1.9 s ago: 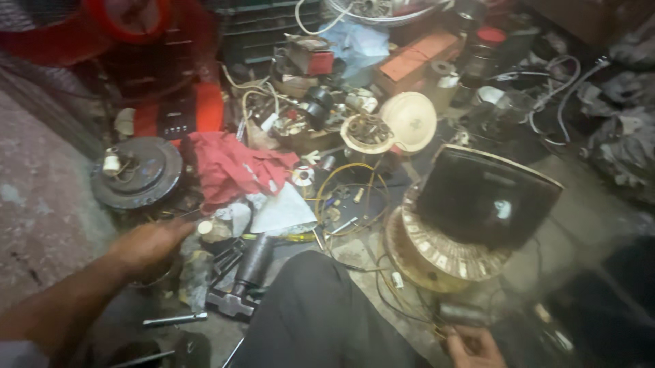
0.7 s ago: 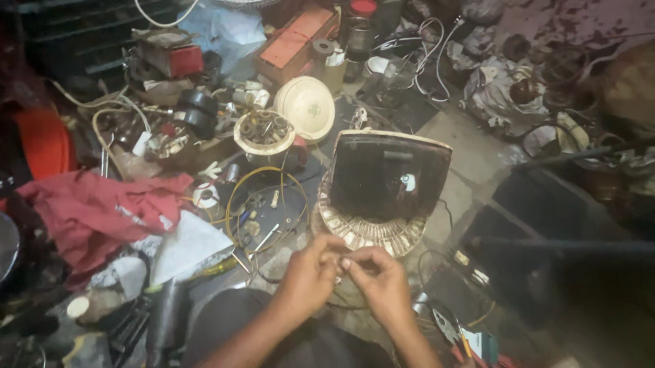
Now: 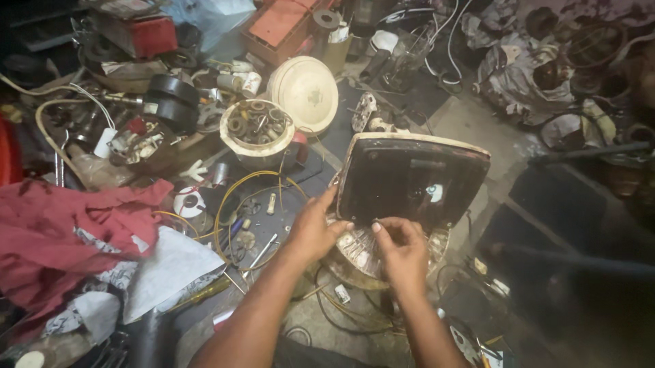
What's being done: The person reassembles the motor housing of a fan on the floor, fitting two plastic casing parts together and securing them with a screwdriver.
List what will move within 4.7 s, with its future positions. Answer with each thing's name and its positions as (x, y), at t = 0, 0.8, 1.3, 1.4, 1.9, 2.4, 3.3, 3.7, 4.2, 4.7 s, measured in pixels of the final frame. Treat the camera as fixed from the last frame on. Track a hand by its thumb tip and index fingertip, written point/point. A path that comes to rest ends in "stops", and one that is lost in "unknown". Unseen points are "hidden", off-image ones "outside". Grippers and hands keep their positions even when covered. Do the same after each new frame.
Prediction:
small metal screw: (375, 221) (357, 222) (357, 223) (358, 221) (356, 223) (356, 223) hidden hidden hidden (352, 217)
left hand: (348, 228)/(334, 185) (344, 229)/(333, 185) (353, 232)/(351, 190) (353, 232)/(353, 203) (351, 232)/(348, 215) (347, 227)/(332, 174) (342, 226)/(332, 175) (348, 223)/(336, 171) (357, 224)/(345, 174) (353, 230)/(337, 176)
right hand: (376, 228)/(380, 225) (360, 227)/(360, 226) (360, 226)/(361, 229) (361, 225)/(361, 229) (358, 224)/(360, 229) (357, 231)/(362, 225) (351, 222)/(358, 235) (350, 221)/(357, 228) (359, 218)/(365, 229) (495, 316)/(493, 327)

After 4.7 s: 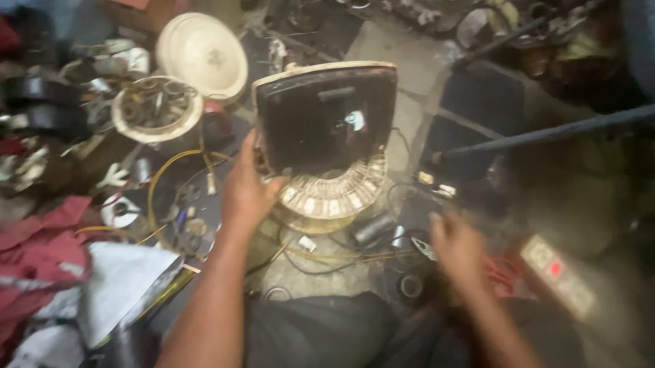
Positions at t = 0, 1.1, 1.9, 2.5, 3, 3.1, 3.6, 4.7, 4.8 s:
yellow-handled screwdriver: (166, 293) hidden (313, 199) (298, 186) (295, 184) (295, 183) (293, 184) (296, 179) (297, 178)
left hand: (284, 180)/(250, 131) (141, 296)/(140, 296) (285, 185)/(223, 136) (292, 173)/(247, 136) stops
right hand: (432, 216)/(434, 226) (342, 302)/(336, 299) (314, 212)/(306, 193) (295, 209)/(291, 187) (289, 206)/(285, 184) (286, 200)/(286, 186) (281, 191)/(284, 183) (290, 187)/(290, 180) (293, 178)/(291, 180)

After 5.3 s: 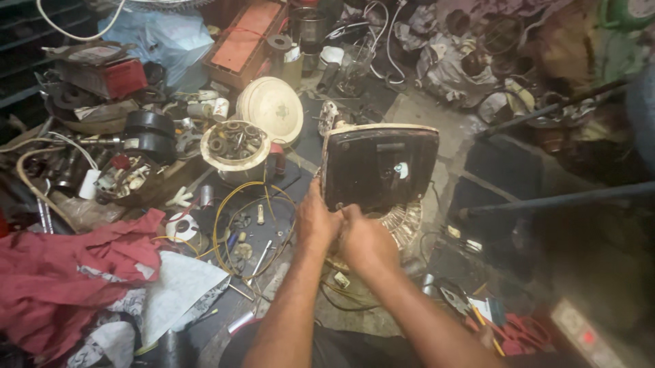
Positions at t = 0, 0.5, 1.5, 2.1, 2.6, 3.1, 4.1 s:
cream fan base housing with black bottom plate: (379, 174) (383, 174) (386, 172) (379, 173) (392, 155) (376, 183) (392, 177)
yellow-handled screwdriver: hidden hidden (349, 217) (352, 211) (355, 206) (428, 194) (462, 162)
left hand: (349, 207)/(319, 178) (347, 207)/(325, 179) (354, 207)/(328, 180) (343, 205)/(319, 177) (349, 197)/(323, 166) (360, 204)/(354, 162) (418, 162)/(407, 123)
right hand: (345, 226)/(348, 217) (353, 228)/(352, 218) (356, 213)/(354, 213) (345, 228)/(346, 211) (358, 208)/(355, 201) (424, 204)/(422, 189) (462, 167)/(461, 153)

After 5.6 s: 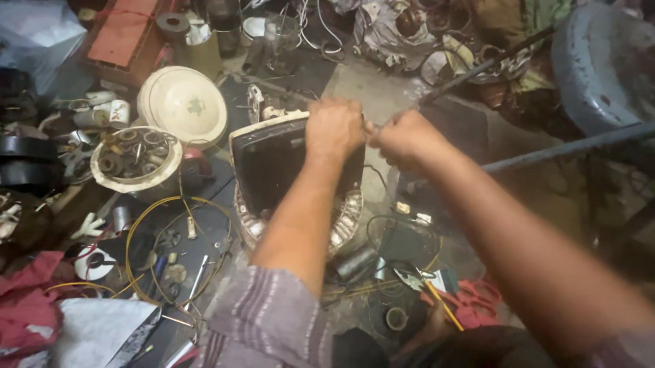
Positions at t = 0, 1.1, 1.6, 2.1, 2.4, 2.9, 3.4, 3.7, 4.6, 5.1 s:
cream fan base housing with black bottom plate: (292, 174) (293, 174) (296, 172) (289, 182) (290, 177) (292, 174) (291, 171) (295, 170) (290, 175) (304, 165)
yellow-handled screwdriver: (372, 130) (369, 136) hidden hidden hidden hidden hidden (368, 120) (370, 141) (256, 176)
left hand: (369, 123)/(350, 115) (369, 127)/(350, 121) (365, 119)/(348, 113) (362, 128)/(344, 120) (358, 123)/(345, 116) (364, 124)/(347, 115) (368, 116)/(349, 108) (366, 116)/(350, 107) (359, 136)/(350, 106) (259, 167)/(244, 121)
right hand: (370, 137)/(383, 144) (369, 131)/(371, 145) (366, 128)/(370, 143) (367, 141)/(379, 149) (367, 137)/(372, 145) (366, 130)/(368, 150) (368, 129)/(375, 135) (369, 131)/(375, 144) (372, 136)/(368, 147) (263, 193)/(257, 166)

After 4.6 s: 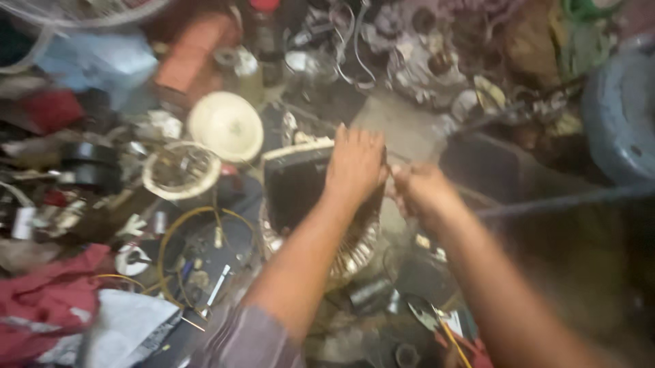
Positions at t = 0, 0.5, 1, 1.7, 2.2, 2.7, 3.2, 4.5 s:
cream fan base housing with black bottom plate: (315, 194) (327, 186) (323, 185) (325, 186) (323, 184) (327, 181) stops
yellow-handled screwdriver: (391, 171) (284, 190) (275, 185) hidden hidden hidden hidden hidden
left hand: (381, 165)/(375, 138) (288, 183)/(280, 143) (295, 172)/(284, 147) (294, 167)/(284, 147) (292, 171)/(285, 150) (276, 165)/(283, 145) (279, 167)/(284, 146) (285, 169)/(291, 141)
right hand: (393, 167)/(389, 176) (288, 205)/(286, 181) (282, 207)/(281, 185) (282, 203)/(281, 176) (280, 192)/(289, 179) (278, 183)/(284, 176) (279, 184)/(286, 180) (279, 173)/(282, 177)

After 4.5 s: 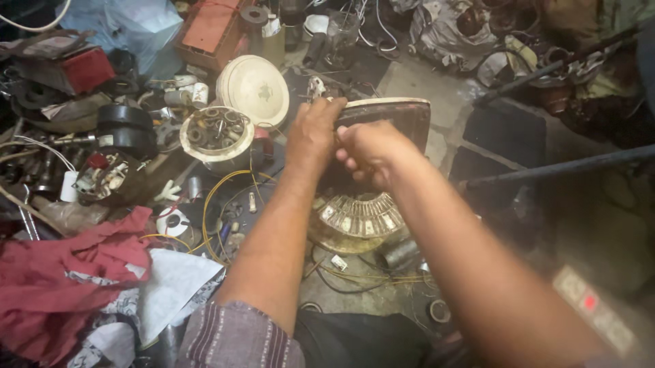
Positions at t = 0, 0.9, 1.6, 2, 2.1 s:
right hand: (335, 130)/(335, 136) (328, 138)/(335, 127) (328, 142)/(333, 151) (333, 130)/(332, 141) (333, 141)/(335, 150)

